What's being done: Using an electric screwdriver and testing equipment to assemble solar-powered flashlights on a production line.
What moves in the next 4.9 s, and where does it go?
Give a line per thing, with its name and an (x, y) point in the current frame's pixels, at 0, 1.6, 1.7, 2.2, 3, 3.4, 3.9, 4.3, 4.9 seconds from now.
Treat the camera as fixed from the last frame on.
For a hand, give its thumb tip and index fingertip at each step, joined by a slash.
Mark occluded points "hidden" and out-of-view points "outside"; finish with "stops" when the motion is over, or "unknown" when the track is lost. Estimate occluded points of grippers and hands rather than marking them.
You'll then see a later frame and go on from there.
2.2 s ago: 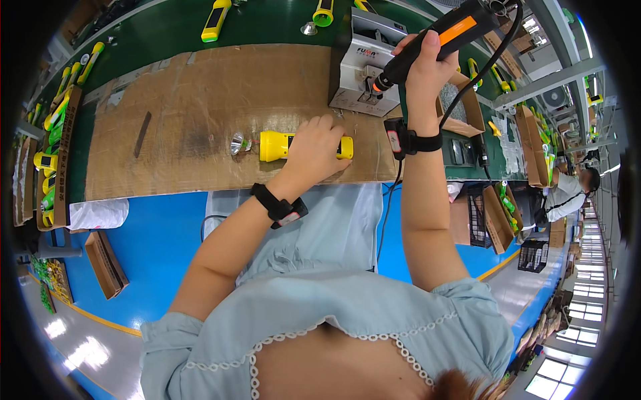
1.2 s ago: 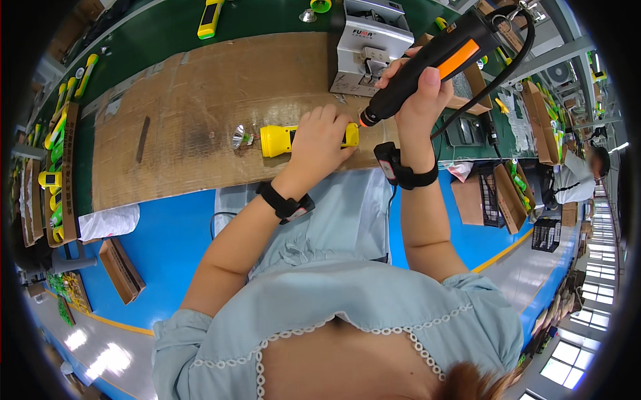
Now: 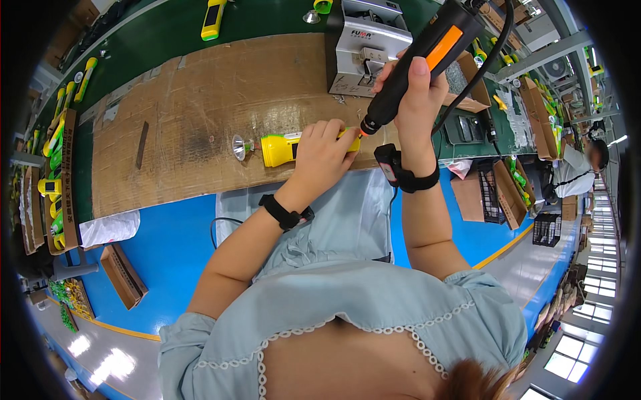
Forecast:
black and orange electric screwdriver: (425, 62) (405, 69) (410, 67) (436, 25) (362, 75) (329, 84) (353, 77) (480, 48) (419, 40)
yellow and green solar flashlight: (309, 146) (310, 138) (309, 137) (310, 137) (295, 137) (294, 137) (304, 142) (321, 145) (321, 147)
left hand: (353, 153)/(355, 132) (356, 145)/(348, 124) (353, 146)/(345, 125) (353, 143)/(349, 123) (294, 150)/(287, 125) (296, 149)/(288, 122) (302, 152)/(293, 125) (306, 162)/(306, 132) (284, 163)/(300, 131)
right hand: (417, 56)/(399, 54) (392, 75)/(382, 68) (406, 74)/(392, 63) (427, 13)/(428, 14) (358, 101)/(328, 57) (308, 107)/(304, 79) (338, 91)/(323, 72) (503, 50)/(466, 24) (437, 37)/(389, 27)

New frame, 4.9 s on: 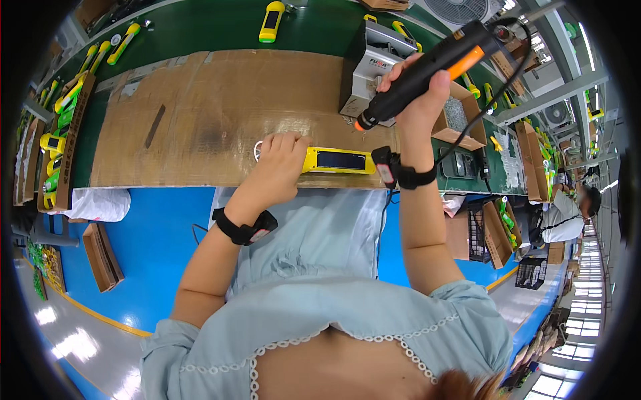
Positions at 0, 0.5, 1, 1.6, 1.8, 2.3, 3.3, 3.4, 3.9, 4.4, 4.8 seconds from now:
black and orange electric screwdriver: (429, 74) (388, 92) (395, 95) (386, 99) (389, 97) (433, 89) (434, 78) (446, 76) (430, 73) (393, 98) (390, 95)
yellow and green solar flashlight: (325, 160) (319, 162) (317, 164) (313, 170) (314, 167) (320, 159) (323, 155) (323, 156) (319, 160) stops
left hand: (289, 170)/(309, 142) (293, 173)/(311, 143) (310, 175)/(317, 147) (311, 183)/(317, 162) (314, 179)/(319, 162) (326, 138)/(324, 134) (317, 173)/(313, 143) stops
right hand: (445, 72)/(405, 60) (389, 109)/(360, 79) (441, 125)/(366, 89) (442, 128)/(361, 99) (441, 126)/(363, 95) (464, 113)/(412, 74) (437, 74)/(419, 66) (445, 67)/(437, 63) (452, 67)/(418, 60) (400, 106)/(374, 77) (396, 102)/(372, 80)

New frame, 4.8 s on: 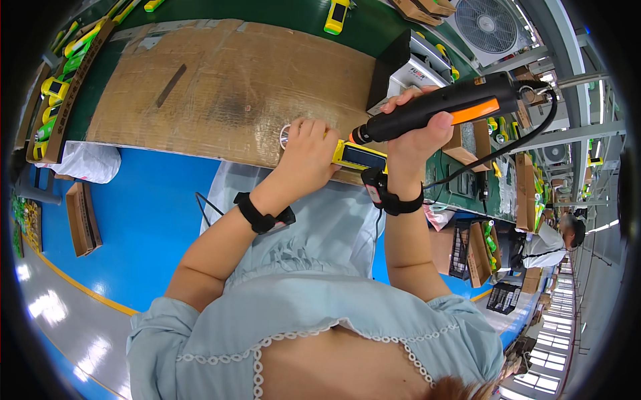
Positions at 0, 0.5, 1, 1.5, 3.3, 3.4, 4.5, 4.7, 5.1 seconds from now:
black and orange electric screwdriver: (439, 108) (415, 84) (515, 146) (466, 149) (477, 145) (473, 148) (444, 124) (477, 141) (483, 96)
yellow and green solar flashlight: (346, 153) (348, 144) (346, 114) (389, 30) stops
yellow and green solar flashlight: (339, 14) (339, 14) (339, 14) (343, 12) (337, 132) (337, 132) (330, 135) stops
left hand: (334, 164)/(339, 136) (325, 162)/(336, 131) (309, 153)/(301, 124) (341, 31)/(343, 22) (353, 159)/(351, 132) (354, 156)/(353, 131) (355, 157)/(351, 132) (357, 157)/(353, 133) (362, 159)/(365, 139)
right hand: (448, 117)/(421, 89) (414, 108)/(381, 86) (526, 179)/(490, 122) (457, 156)/(453, 136) (481, 156)/(463, 125) (476, 160)/(459, 129) (437, 125)/(431, 112) (506, 146)/(483, 113) (496, 80)/(487, 79)

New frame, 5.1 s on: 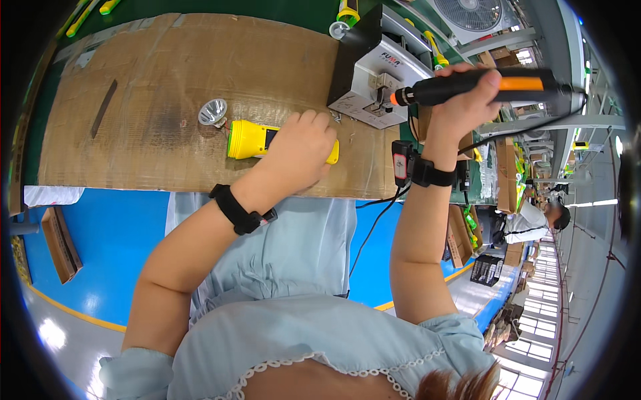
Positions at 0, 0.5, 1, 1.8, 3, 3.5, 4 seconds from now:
black and orange electric screwdriver: (476, 87) (462, 114) (483, 96) (450, 123) (491, 131) (475, 82) (473, 117)
left hand: (325, 162)/(327, 138) (325, 163)/(332, 139) (324, 164)/(329, 141) (323, 161)/(328, 139) (327, 165)/(330, 141) (285, 163)/(290, 124) (277, 163)/(278, 130)
right hand: (496, 70)/(481, 65) (491, 112)/(458, 85) (499, 78)/(485, 74) (483, 129)/(440, 92) (525, 143)/(495, 100) (484, 64)/(473, 63) (497, 109)/(472, 88)

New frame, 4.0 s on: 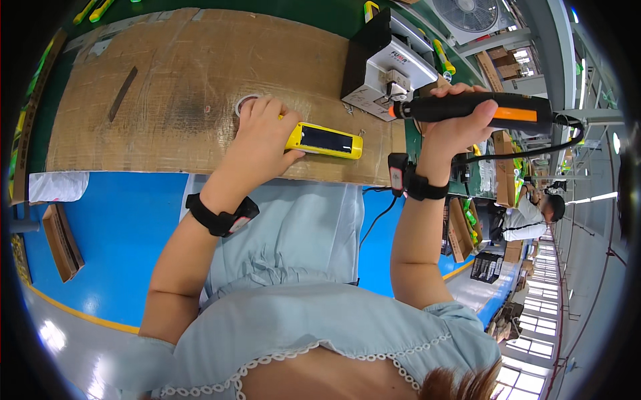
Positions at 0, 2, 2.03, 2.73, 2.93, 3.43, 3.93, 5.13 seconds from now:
black and orange electric screwdriver: (473, 110) (419, 99) (418, 99) (505, 126) (494, 93) (469, 75) (447, 101) (503, 121)
yellow and green solar flashlight: (309, 138) (322, 143) stops
left hand: (297, 152)/(299, 121) (312, 156)/(319, 128) (312, 155)/(319, 128) (306, 155)/(313, 125) (299, 153)/(311, 124) (283, 150)/(309, 123) (284, 151)/(310, 122) (294, 156)/(307, 127)
right hand: (493, 102)/(471, 86) (413, 98)/(388, 82) (412, 97)/(387, 82) (533, 132)/(510, 98) (500, 77)/(495, 75) (464, 57)/(463, 62) (459, 97)/(427, 72) (523, 115)/(498, 90)

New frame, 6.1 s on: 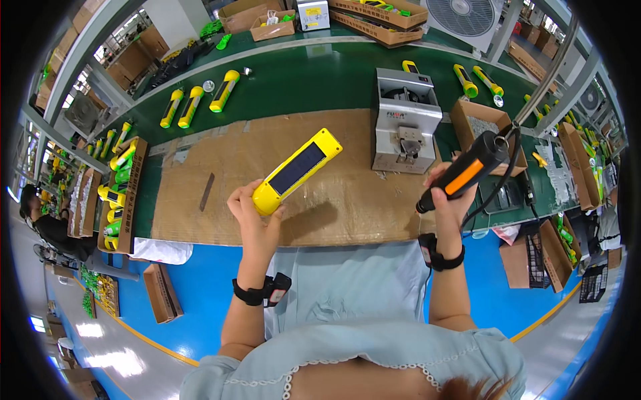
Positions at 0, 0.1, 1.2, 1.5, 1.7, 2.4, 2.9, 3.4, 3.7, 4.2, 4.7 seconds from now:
black and orange electric screwdriver: (463, 172) (467, 167) hidden hidden hidden (446, 150) (468, 155) (471, 113) (447, 90) (449, 96) (460, 136)
yellow and green solar flashlight: (296, 171) (303, 144) (345, 82) stops
yellow and green solar flashlight: (190, 106) (190, 106) (190, 106) (188, 103) (198, 105) (279, 167) (329, 222) (337, 212) stops
yellow and green solar flashlight: (224, 90) (224, 90) (216, 89) (209, 93) (222, 98) (228, 173) stops
left hand: (280, 206)/(260, 181) (293, 179)/(271, 156) (223, 102)/(208, 96) (213, 109)/(199, 110) (222, 120)/(207, 117) (293, 197)/(289, 165) (345, 251)/(357, 223) (378, 227)/(369, 200) (375, 224)/(369, 201) (377, 224)/(372, 200) (376, 220)/(373, 195)
right hand: (429, 184)/(454, 162) (423, 196)/(445, 176) (421, 215)/(432, 202) (425, 217)/(437, 206) (429, 223)/(441, 211) (434, 177)/(460, 142) (504, 167)/(453, 118) (470, 109)/(454, 92) (444, 76)/(437, 75) (452, 76)/(439, 75) (491, 137)/(444, 112)

